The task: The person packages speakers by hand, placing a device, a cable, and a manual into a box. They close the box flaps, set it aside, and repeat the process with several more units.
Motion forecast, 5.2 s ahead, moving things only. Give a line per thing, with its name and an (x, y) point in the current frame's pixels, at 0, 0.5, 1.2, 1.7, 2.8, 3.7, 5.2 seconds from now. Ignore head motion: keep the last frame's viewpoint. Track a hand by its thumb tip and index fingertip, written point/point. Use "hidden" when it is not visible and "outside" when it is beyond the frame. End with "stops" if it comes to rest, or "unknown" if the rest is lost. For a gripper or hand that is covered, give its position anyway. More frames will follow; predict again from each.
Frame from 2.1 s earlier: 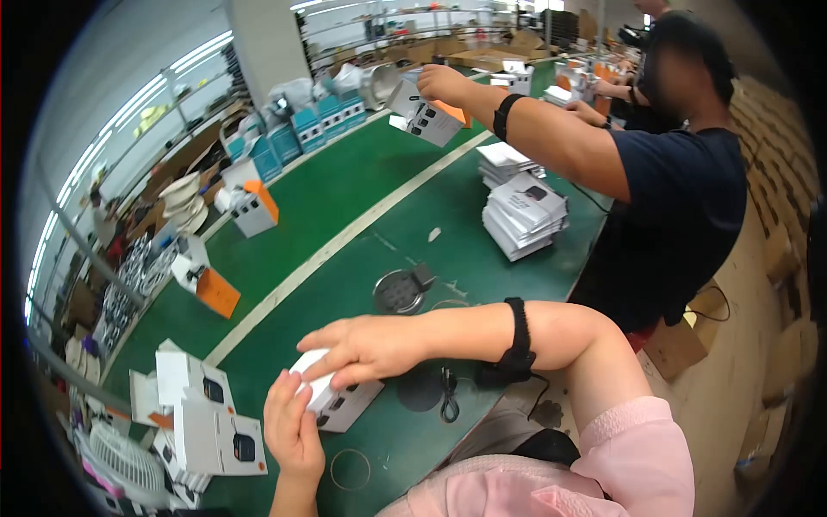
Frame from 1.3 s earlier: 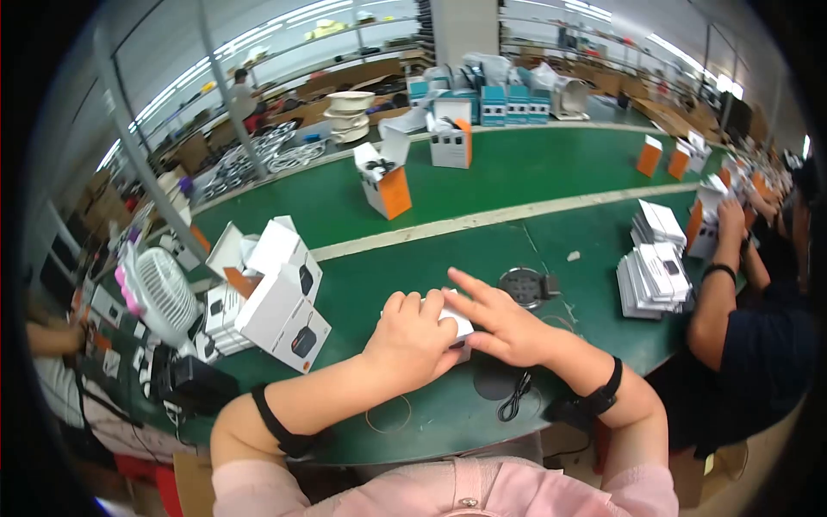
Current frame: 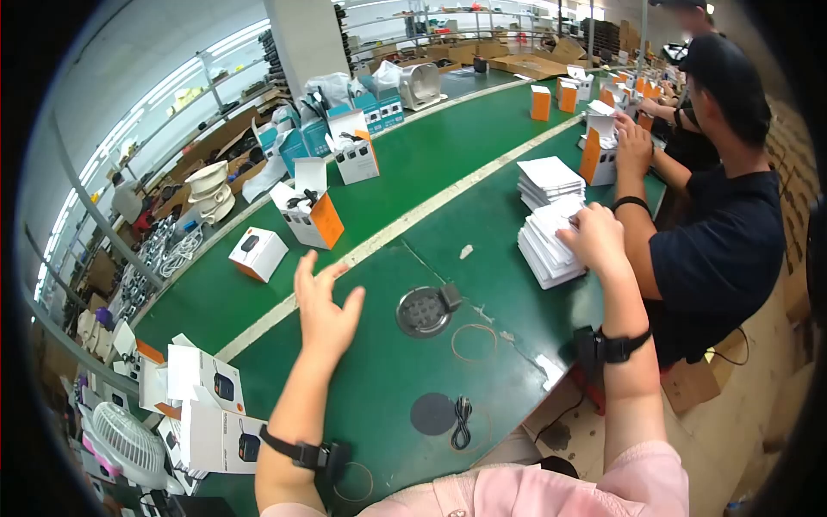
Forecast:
white and orange speaker box: (222, 439) (222, 439) (222, 439) (222, 439) (222, 439) (222, 439) (205, 460)
white paper manual: (556, 220) (553, 232) (559, 224) (545, 227) (538, 225) (387, 329) (306, 381)
left hand: (357, 293)/(341, 270) (379, 343)/(370, 322) (382, 346)/(377, 332) (378, 346)/(371, 332) (347, 394)/(345, 383) (316, 393)/(336, 366) (222, 463)/(207, 447)
right hand: (563, 235)/(579, 225) (533, 232)/(551, 219) (519, 269)/(517, 264) (543, 246)/(552, 232) (541, 262)/(549, 255) (398, 311)/(407, 327) (286, 409)/(274, 409)

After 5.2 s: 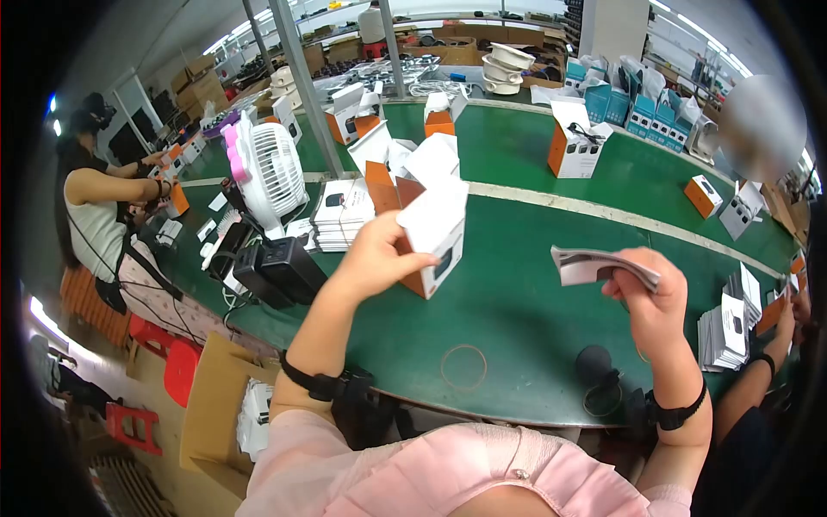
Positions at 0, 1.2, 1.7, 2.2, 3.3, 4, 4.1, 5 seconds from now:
white and orange speaker box: (430, 243) (583, 335) (581, 267) (567, 255) (589, 263) (586, 262) stops
white paper manual: (601, 266) (651, 327) (586, 218) (603, 212) (606, 249) (591, 248) (586, 248) hidden
left hand: (438, 261)/(432, 236) (559, 362)/(581, 348) (558, 302)/(567, 270) (535, 242)/(528, 230) (588, 269)/(581, 247) (575, 286)/(584, 251) stops
right hand: (620, 271)/(610, 262) (657, 332)/(655, 312) (612, 233)/(608, 212) (618, 222)/(614, 207) (631, 255)/(627, 239) (621, 258)/(617, 246) (614, 255)/(610, 244) (595, 254)/(594, 252)

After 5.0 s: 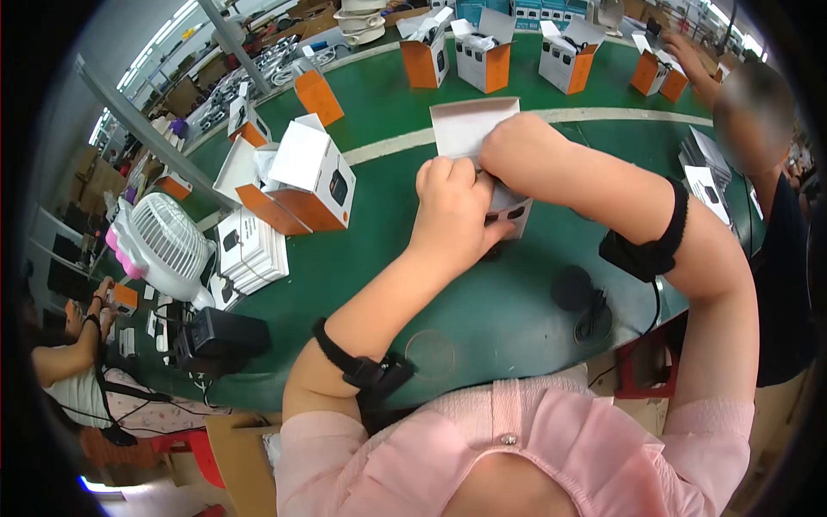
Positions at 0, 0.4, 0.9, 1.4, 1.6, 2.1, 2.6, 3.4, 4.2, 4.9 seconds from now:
white and orange speaker box: (501, 200) (481, 200) (477, 190) (472, 198) (476, 197) (469, 207) (484, 193) (479, 184) (459, 168) (462, 161)
coiled black cable: (491, 252) (491, 252) (479, 263) (450, 175) (457, 132) (453, 188) (459, 172) (468, 150) hidden hidden
left hand: (501, 228)/(495, 185) (439, 183)/(427, 152) (409, 175)/(412, 172) (427, 183)/(425, 158) (424, 180)/(421, 155) (422, 162)/(431, 142) (473, 183)/(465, 144) (467, 129)/(450, 117) (431, 145)/(442, 120) (430, 161)/(445, 137)
right hand: (514, 177)/(512, 175) (529, 237)/(516, 222) (512, 258)/(509, 247) (493, 162)/(491, 159) (496, 124)/(486, 123) (500, 184)/(476, 184) (534, 167)/(522, 131) (517, 154)/(525, 153) (494, 166)/(464, 127) (484, 150)/(455, 127)

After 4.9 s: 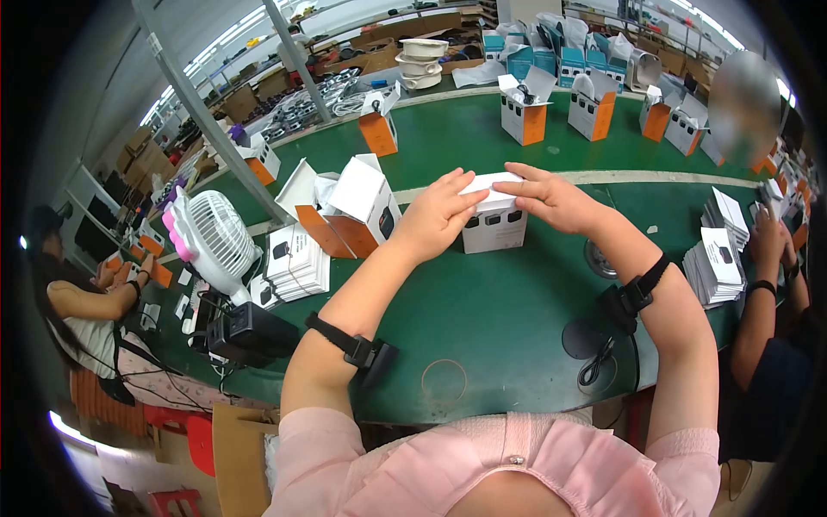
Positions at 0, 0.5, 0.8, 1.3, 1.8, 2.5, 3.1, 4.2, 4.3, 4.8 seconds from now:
white and orange speaker box: (494, 216) (521, 176) (562, 95) (631, 117) stops
white and orange speaker box: (525, 114) (525, 114) (525, 114) (578, 109) (622, 152) (528, 254) (531, 263) stops
white and orange speaker box: (379, 127) (379, 127) (437, 95) (477, 101) (477, 101) (477, 101) (477, 101) (576, 123) (597, 142) (638, 180)
white paper manual: hidden (722, 258) (722, 258) (722, 258) (722, 258) (713, 241) (721, 232) (480, 192) (490, 201) (559, 231)
left hand: (470, 211)/(485, 192) (459, 157)/(458, 155) (447, 130)/(429, 119) (512, 178)/(503, 163) (561, 215)/(565, 180) (541, 295)/(560, 238) (526, 263)/(526, 220) (467, 193)/(464, 187) (474, 201)/(475, 194) (541, 237)/(542, 223)
right hand: (516, 206)/(494, 184) (511, 197)/(498, 167) (529, 120)/(542, 108) (591, 116)/(588, 106) (645, 145)/(637, 130) (711, 269)/(716, 264) (728, 238)/(734, 246) (596, 110)/(591, 107) (621, 130)/(613, 123) (613, 209)/(592, 187)

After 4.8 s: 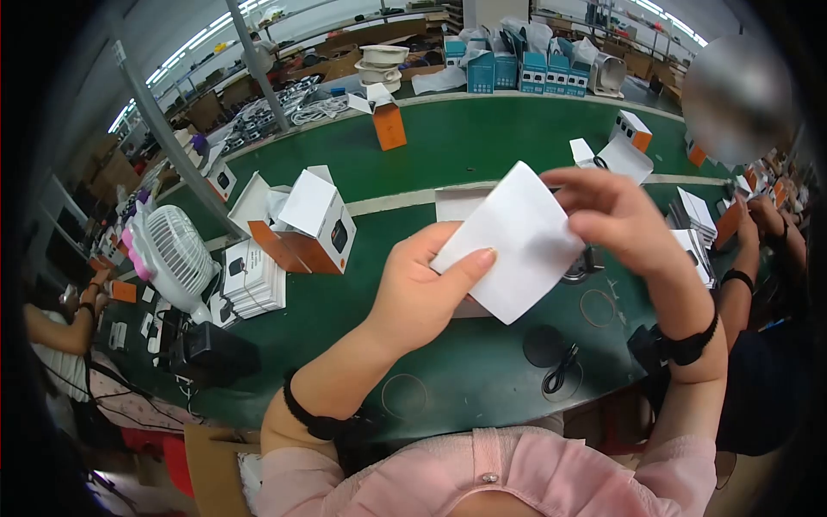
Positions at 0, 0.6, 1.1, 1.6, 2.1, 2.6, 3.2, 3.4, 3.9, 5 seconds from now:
white and orange speaker box: (468, 265) (468, 265) (468, 265) (487, 273) (489, 277) (489, 276) (489, 277) (488, 277) (492, 275) (483, 284)
white paper manual: (510, 242) (484, 252) (530, 183) (496, 243) (487, 247) (493, 254) (484, 252) (484, 252) (503, 246) hidden
left hand: (486, 252)/(489, 236) (447, 250)/(472, 248) (491, 245)/(479, 209) (484, 306)/(482, 269) (484, 303)/(483, 274) (483, 303)/(483, 274) (485, 305)/(483, 275) (483, 303)/(483, 272) (483, 305)/(487, 273) (474, 268)/(466, 240)
right hand: (565, 219)/(543, 196) (505, 297)/(484, 260) (551, 206)/(542, 191) (540, 261)/(533, 253) (535, 266)/(510, 254) (528, 244)/(522, 233) (525, 255)/(518, 244) (521, 254)/(517, 245) (520, 246)/(526, 239) (496, 267)/(482, 231)

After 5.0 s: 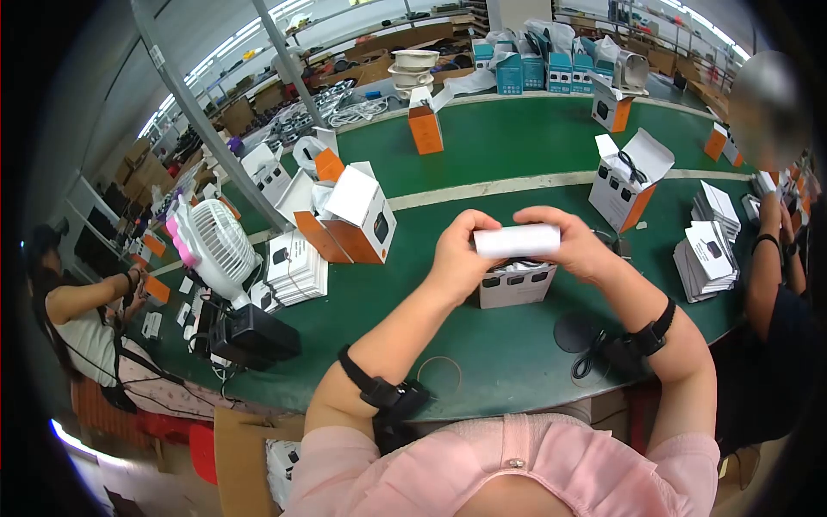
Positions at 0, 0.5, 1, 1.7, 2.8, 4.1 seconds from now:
white and orange speaker box: (516, 269) (521, 268) (534, 264) (495, 137) (597, 132) (597, 132)
white and orange speaker box: (320, 159) (320, 159) (320, 159) (320, 159) (513, 255) (522, 303)
white paper manual: (709, 246) (709, 246) (709, 246) (718, 229) (710, 250) (580, 224)
left hand: (508, 254)/(500, 227) (493, 279)/(509, 251) (509, 299)/(519, 274) (476, 142)/(465, 121) (483, 234)/(491, 219) (549, 223)/(556, 217)
right hand: (528, 252)/(515, 219) (552, 269)/(527, 247) (553, 300)/(530, 265) (701, 258)/(711, 238) (709, 277)/(716, 269) (621, 172)/(608, 180)

